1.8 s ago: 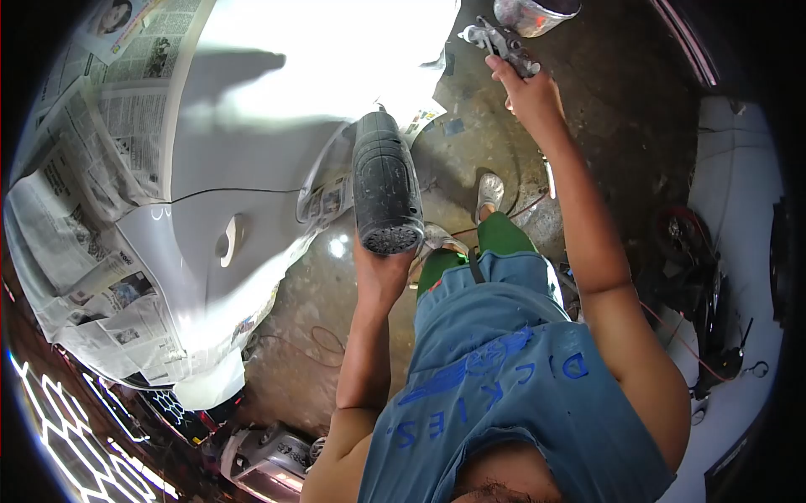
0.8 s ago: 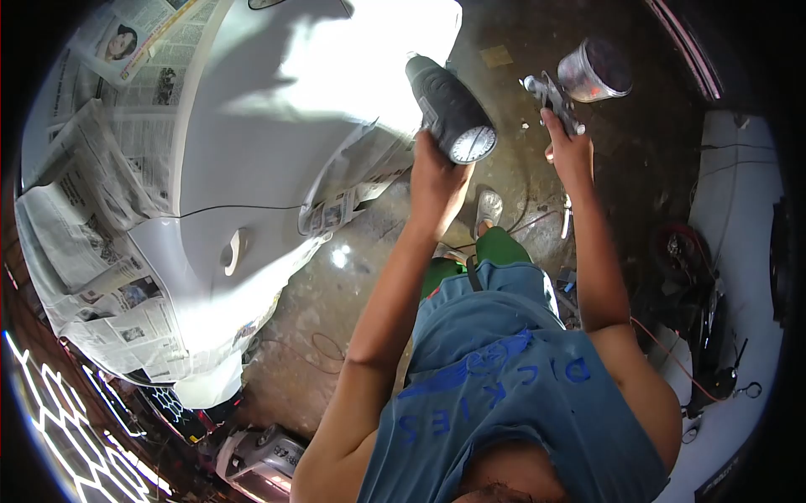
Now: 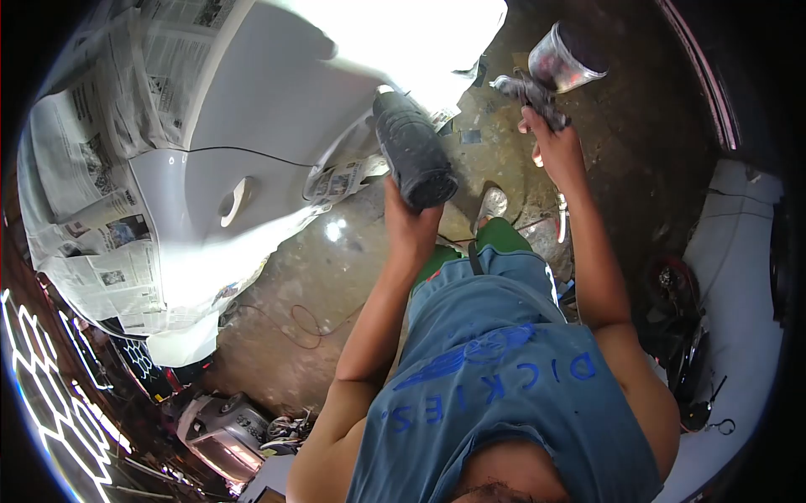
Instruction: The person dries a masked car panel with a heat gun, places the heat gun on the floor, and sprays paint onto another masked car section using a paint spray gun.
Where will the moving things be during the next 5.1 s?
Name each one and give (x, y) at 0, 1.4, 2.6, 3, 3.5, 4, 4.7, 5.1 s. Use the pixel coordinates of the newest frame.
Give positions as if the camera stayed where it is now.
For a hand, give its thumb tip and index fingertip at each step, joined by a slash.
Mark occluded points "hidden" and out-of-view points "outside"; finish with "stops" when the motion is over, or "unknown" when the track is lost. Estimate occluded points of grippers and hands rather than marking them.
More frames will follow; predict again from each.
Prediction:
dark gray heat gun: (413, 148) (323, 281) (298, 296) (286, 299) (286, 295) (287, 271) (290, 297) (295, 302)
metal paint spray gun with cup: (538, 92) (393, 179) (330, 243) (323, 241) (318, 233) (399, 264) (291, 240) (341, 203)
left hand: (437, 192)/(413, 163) (342, 311)/(327, 292) (315, 320)/(305, 307) (303, 321)/(298, 315) (305, 321)/(291, 304) (306, 301)/(291, 281) (312, 318)/(307, 315) (316, 327)/(307, 315)
right hand: (526, 110)/(526, 120) (376, 197)/(399, 182) (326, 259)/(330, 245) (312, 264)/(328, 246) (305, 254)/(325, 237) (381, 281)/(395, 275) (288, 267)/(306, 240) (321, 227)/(352, 205)

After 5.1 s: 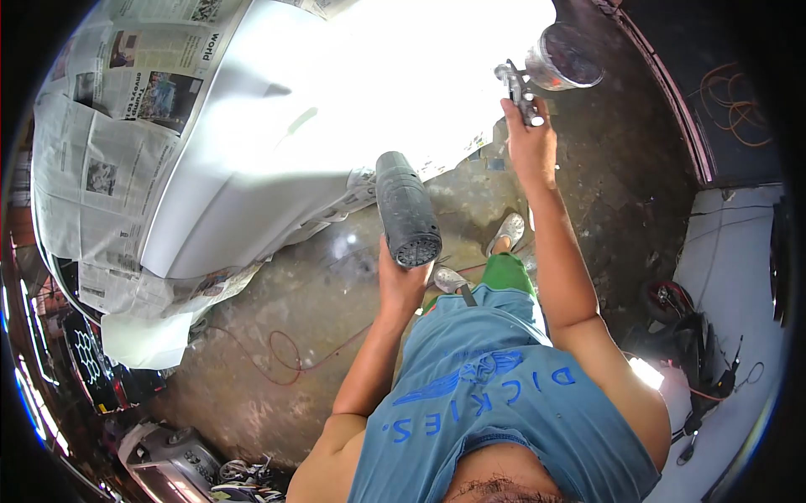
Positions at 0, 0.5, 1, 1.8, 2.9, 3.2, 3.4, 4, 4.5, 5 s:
dark gray heat gun: (407, 210) (403, 214) (439, 179) (535, 92) (535, 88) (464, 112) (498, 102) (471, 126) (429, 172) (399, 189)
metal paint spray gun with cup: (525, 87) (458, 113) (530, 64) (581, 181) (564, 196) (558, 196) (558, 194) (555, 197) (548, 189) (541, 168)
left hand: (429, 248)/(417, 232) (425, 250)/(411, 231) (460, 226)/(440, 199) (553, 141)/(533, 110) (555, 129)/(533, 105) (498, 148)/(468, 128) (520, 147)/(495, 126) (497, 162)/(472, 151) (471, 189)/(442, 184) (433, 221)/(404, 203)
right hand: (503, 101)/(519, 101) (447, 138)/(457, 133) (515, 79)/(522, 88) (570, 194)/(573, 193) (557, 213)/(560, 209) (553, 213)/(557, 205) (554, 213)/(556, 205) (551, 215)/(552, 211) (547, 205)/(549, 203) (532, 187)/(536, 190)

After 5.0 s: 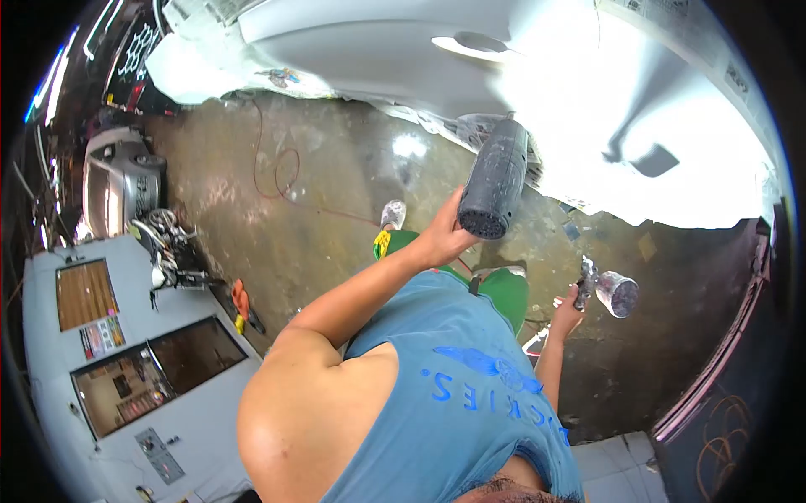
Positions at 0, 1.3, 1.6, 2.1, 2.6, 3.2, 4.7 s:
dark gray heat gun: (495, 180) (326, 153) (322, 162) (330, 160) (322, 153) (303, 150) (283, 140)
metal paint spray gun with cup: (593, 284) (400, 171) (400, 164) (416, 154) (401, 140) (364, 134) (333, 124)
left hand: (487, 232)/(485, 192) (313, 185)/(322, 168) (314, 189)/(316, 184) (322, 182)/(324, 176) (317, 172)/(317, 168) (300, 166)/(300, 164) (277, 160)/(279, 153)
right hand: (573, 286)/(572, 290) (381, 174)/(397, 177) (384, 166)/(395, 170) (402, 152)/(410, 158) (388, 141)/(398, 146) (354, 138)/(361, 135) (320, 129)/(331, 132)

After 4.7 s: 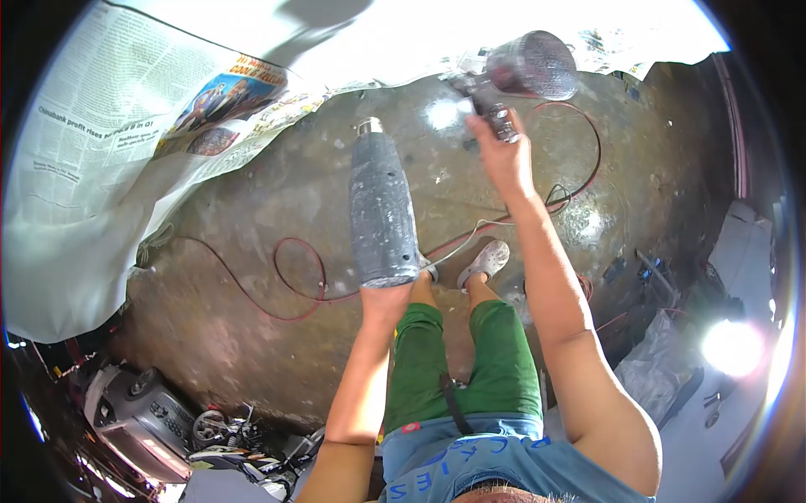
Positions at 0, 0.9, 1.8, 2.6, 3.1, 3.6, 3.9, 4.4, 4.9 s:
dark gray heat gun: (382, 207) (472, 215) (335, 229) (374, 211) (357, 216) (456, 197) (513, 171) (600, 146) (663, 133)
metal paint spray gun with cup: (495, 93) (573, 171) (393, 133) (575, 93) (455, 91) (660, 115) (621, 93) (718, 115) (714, 94)
left hand: (417, 256)/(401, 241) (523, 261)/(508, 238) (383, 273)/(367, 259) (415, 270)/(404, 254) (398, 269)/(386, 255) (481, 274)/(470, 257) (531, 256)/(526, 238) (605, 234)/(614, 191) (673, 213)/(671, 179)
right hand: (471, 118)/(485, 115) (547, 194)/(526, 189) (373, 172)/(387, 143) (538, 101)/(547, 109) (426, 128)/(447, 117) (629, 119)/(627, 130) (601, 110)/(598, 111) (700, 108)/(694, 118) (709, 106)/(701, 103)

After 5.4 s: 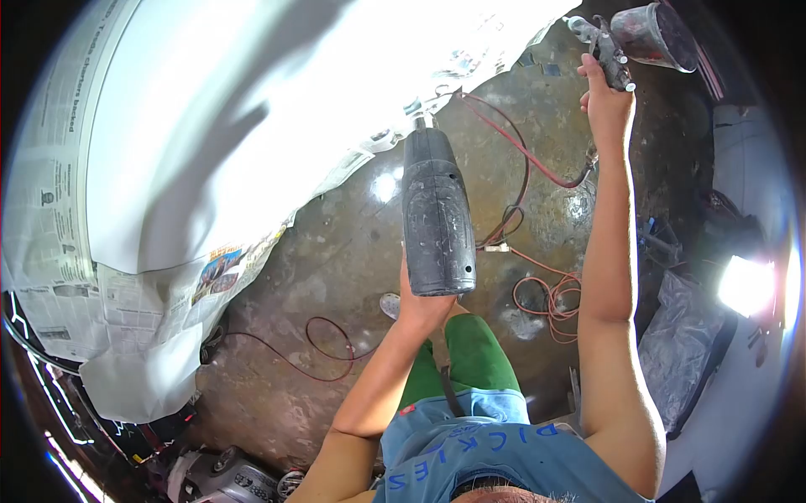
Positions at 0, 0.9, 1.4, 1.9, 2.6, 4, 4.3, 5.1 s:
dark gray heat gun: (436, 210) (458, 218) (443, 216) (455, 214) (280, 395) (212, 331) (225, 328) (222, 347)
metal paint spray gun with cup: (611, 49) (626, 44) (537, 155) (602, 313) (533, 383) (61, 297) (57, 271) hidden
left hand: (465, 270)/(444, 232) (482, 278)/(461, 239) (467, 275)/(451, 243) (501, 299)/(458, 249) (342, 448)/(292, 408) (269, 387)/(245, 363) (279, 385)/(257, 360) (275, 406)/(248, 379)
right hand: (583, 57)/(588, 68) (600, 55)/(609, 62) (532, 185)/(539, 159) (575, 335)/(598, 303) (492, 394)/(519, 372) (83, 337)/(103, 295) (77, 317)/(98, 276) unknown

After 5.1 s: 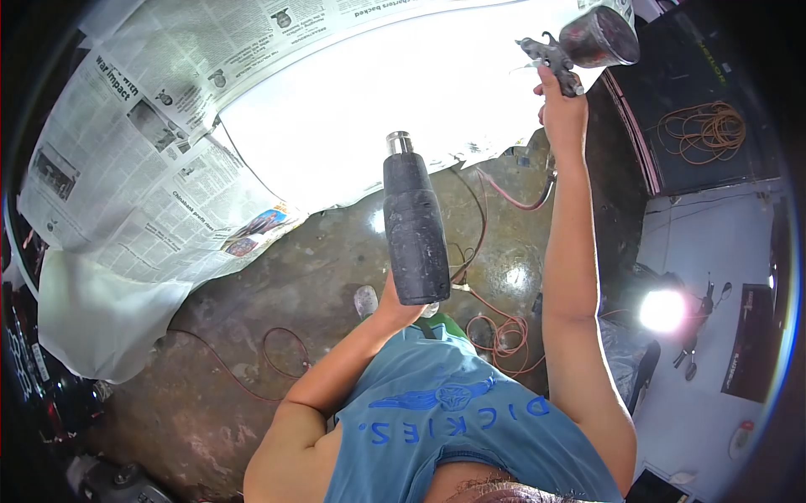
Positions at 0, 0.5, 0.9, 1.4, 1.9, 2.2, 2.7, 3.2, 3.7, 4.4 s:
dark gray heat gun: (414, 225) (382, 231) (442, 177) (481, 163) (529, 150) (466, 180) (505, 186) (562, 156) (584, 157) (572, 164)
metal paint spray gun with cup: (562, 57) (477, 118) (583, 236) (607, 269) (618, 274) (617, 275) (618, 298) (626, 312) stops
left hand: (439, 279)/(435, 249) (416, 283)/(409, 258) (465, 233)/(456, 211) (508, 211)/(496, 192) (540, 196)/(529, 167) (484, 218)/(465, 196) (505, 214)/(499, 193) (557, 185)/(552, 165) (580, 184)/(574, 165) (568, 191)/(563, 172)
right hand: (538, 69)/(545, 78) (460, 153)/(462, 148) (567, 250)/(563, 250) (594, 280)/(589, 278) (608, 286)/(602, 285) (606, 284)/(602, 284) (607, 302)/(606, 300) (617, 313)/(616, 312) stops

